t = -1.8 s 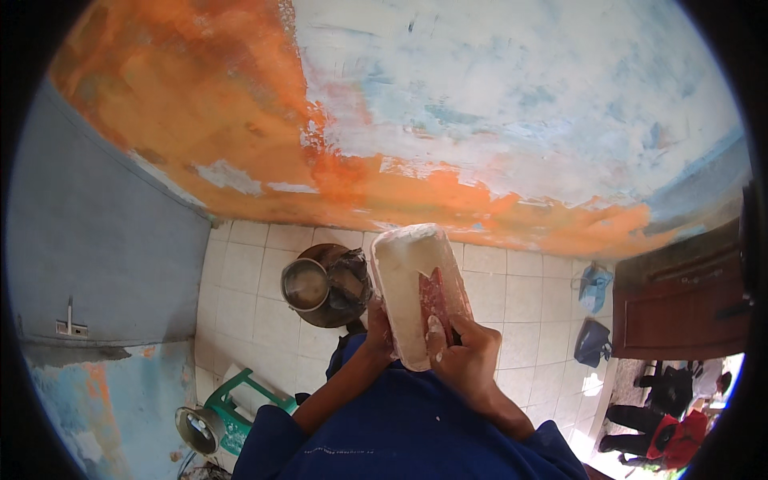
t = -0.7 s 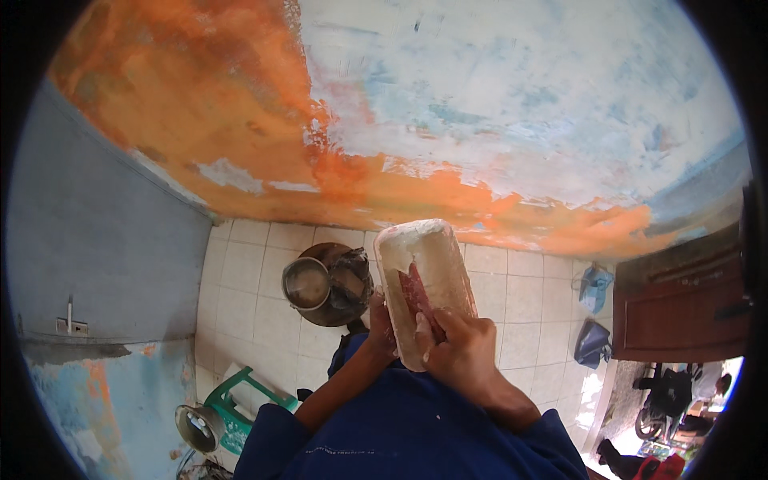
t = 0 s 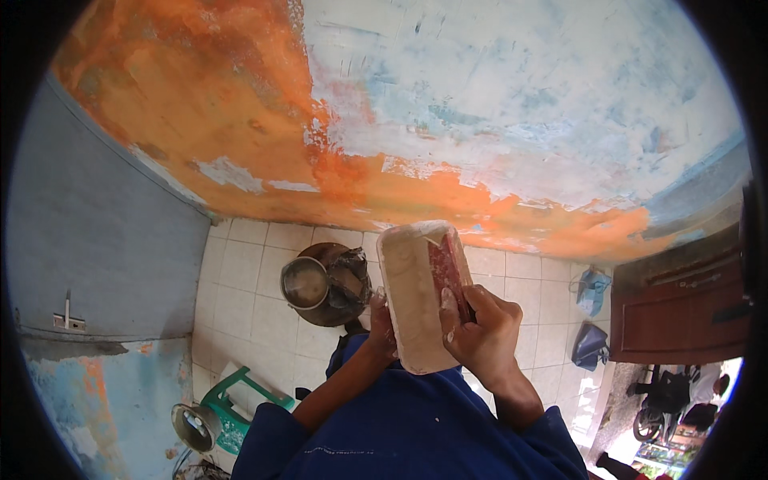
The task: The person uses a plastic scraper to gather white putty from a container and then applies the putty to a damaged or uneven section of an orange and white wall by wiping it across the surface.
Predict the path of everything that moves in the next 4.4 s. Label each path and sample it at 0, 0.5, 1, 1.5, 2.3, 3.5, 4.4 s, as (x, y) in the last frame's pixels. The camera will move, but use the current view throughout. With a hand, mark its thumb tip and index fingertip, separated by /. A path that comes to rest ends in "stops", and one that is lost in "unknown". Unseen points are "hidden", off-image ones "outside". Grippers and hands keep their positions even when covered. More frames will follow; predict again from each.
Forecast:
red plastic scraper: (448, 275) (425, 286) (446, 277) (422, 303) (436, 273) (433, 274) (429, 305)
right hand: (447, 300)/(456, 309) (431, 309)/(445, 321) (446, 301)/(451, 301) (431, 322)/(442, 330) (438, 296)/(448, 310) (436, 294)/(445, 306) (430, 326)/(440, 336)

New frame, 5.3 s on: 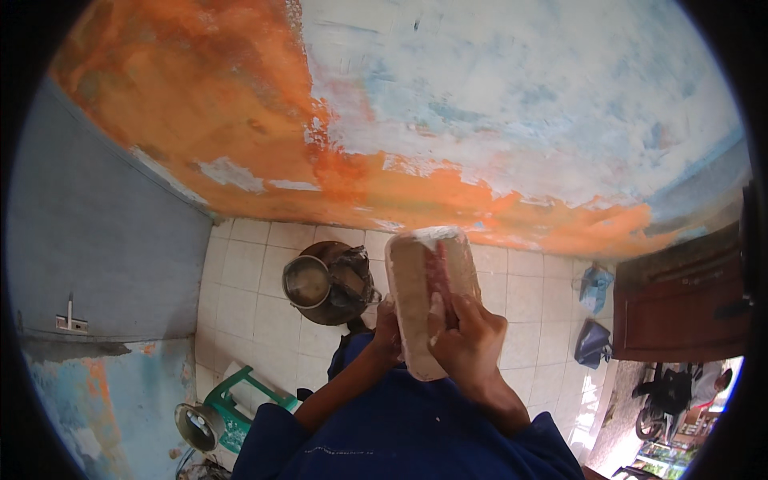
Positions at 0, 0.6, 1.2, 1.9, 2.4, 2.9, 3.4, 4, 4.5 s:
red plastic scraper: (438, 280) (426, 279) (424, 280) (431, 275) (410, 304) (457, 306) (434, 284) (428, 291) (421, 286)
left hand: (388, 295)/(427, 276) (389, 290)/(420, 269) (394, 290)/(424, 271) (389, 288)/(425, 272) (383, 285)/(415, 268) (366, 275)/(424, 262) (368, 274)/(416, 257) (366, 277)/(414, 260) (362, 275)/(408, 256)
right hand: (440, 300)/(450, 315) (430, 302)/(437, 313) (424, 306)/(433, 319) (434, 299)/(440, 307) (415, 321)/(425, 329) (456, 330)/(460, 325) (434, 305)/(444, 321) (435, 310)/(446, 324) (427, 307)/(436, 315)

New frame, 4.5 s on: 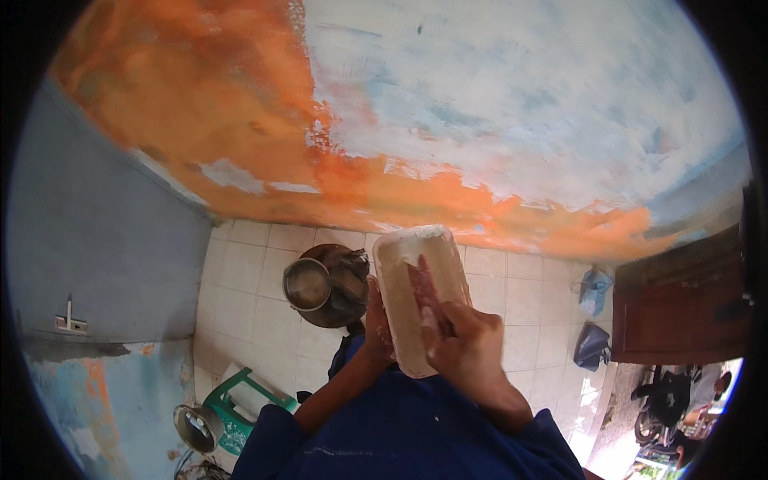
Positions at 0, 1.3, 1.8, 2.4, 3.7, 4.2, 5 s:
white rectangular putty container: (421, 300) (395, 293) (405, 288) (444, 264) (492, 267) (479, 262) (470, 263)
red plastic scraper: (425, 290) (405, 286) (407, 282) (482, 245) (535, 252) (502, 256) (494, 246)
left hand: (365, 278)/(412, 260) (343, 266)/(391, 254) (357, 258)/(402, 249) (392, 244)/(437, 232) (447, 252)/(485, 236) (427, 245)/(466, 231) (423, 240)/(463, 228)
right hand: (431, 312)/(440, 320) (404, 308)/(417, 322) (410, 302)/(423, 312) (482, 273)/(493, 279) (533, 275)/(541, 278) (511, 276)/(519, 276) (493, 264)/(501, 265)

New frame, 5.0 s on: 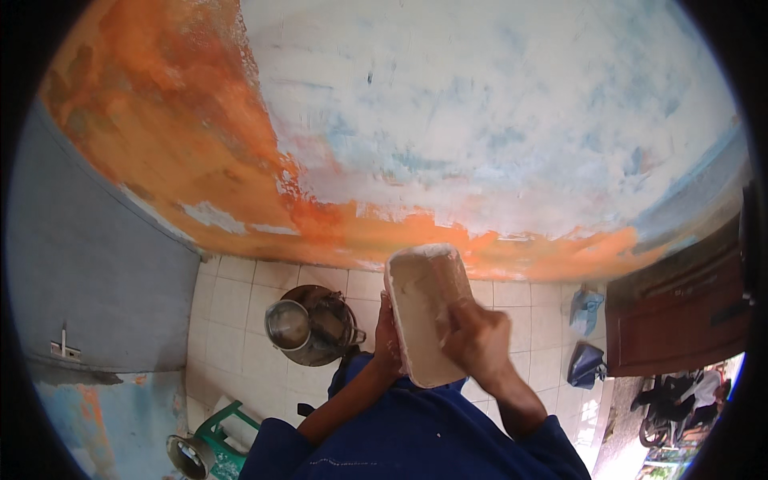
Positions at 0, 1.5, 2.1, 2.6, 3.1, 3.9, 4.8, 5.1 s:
red plastic scraper: (446, 302) (470, 298) (426, 314) (436, 301) (450, 297) (429, 307) (432, 295) (441, 299)
right hand: (447, 320)/(453, 322) (466, 317)/(475, 333) (437, 331)/(452, 344) (442, 328)/(452, 332) (446, 325)/(457, 334) (433, 326)/(448, 337) (432, 321)/(444, 331) (437, 328)/(450, 339)

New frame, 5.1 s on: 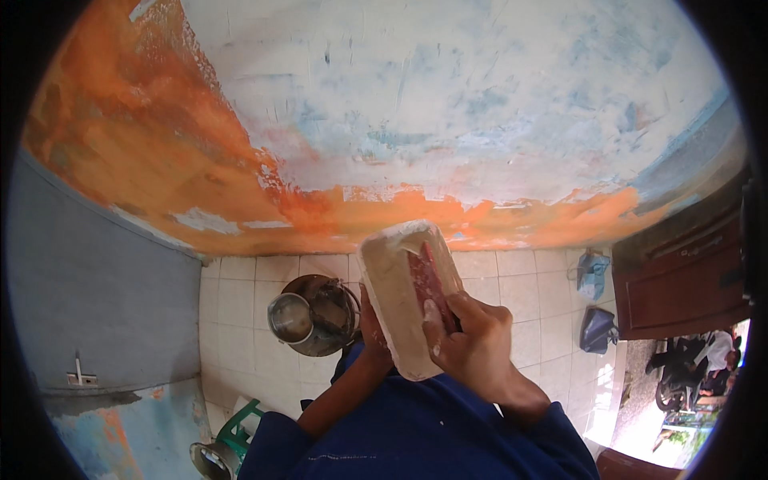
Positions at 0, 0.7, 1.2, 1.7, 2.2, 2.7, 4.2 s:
red plastic scraper: (427, 283) (416, 307) (413, 296) (406, 302) (390, 303) (420, 294) (407, 300)
right hand: (426, 314)/(441, 325) (422, 331)/(437, 340) (415, 324)/(430, 326) (411, 326)/(426, 332) (400, 328)/(414, 335) (425, 328)/(436, 323) (416, 322)/(429, 330)

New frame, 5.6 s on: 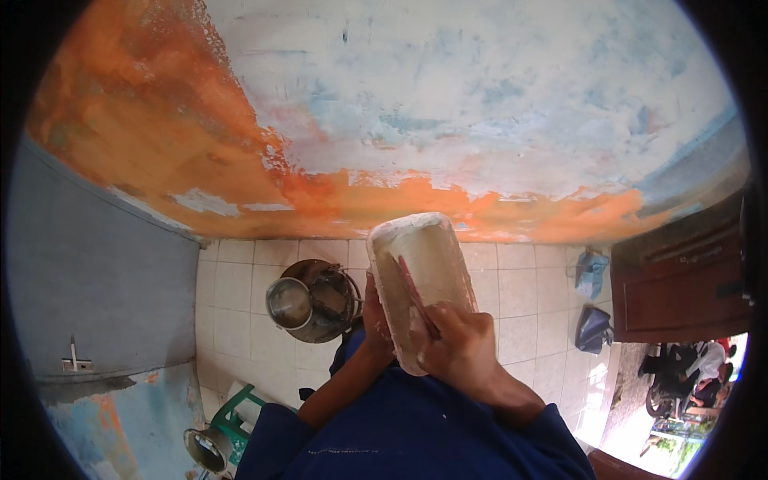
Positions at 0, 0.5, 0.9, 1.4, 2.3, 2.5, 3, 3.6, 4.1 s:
red plastic scraper: (413, 294) (439, 277) (419, 284) (431, 303) (425, 288) (444, 282) (425, 293) (426, 265) (443, 287)
right hand: (427, 312)/(438, 321) (443, 305)/(454, 308) (428, 318)/(441, 322) (434, 324)/(444, 330) (433, 308)/(449, 321) (444, 307)/(457, 319) (441, 313)/(447, 312) (439, 305)/(443, 303) (451, 310)/(460, 316)

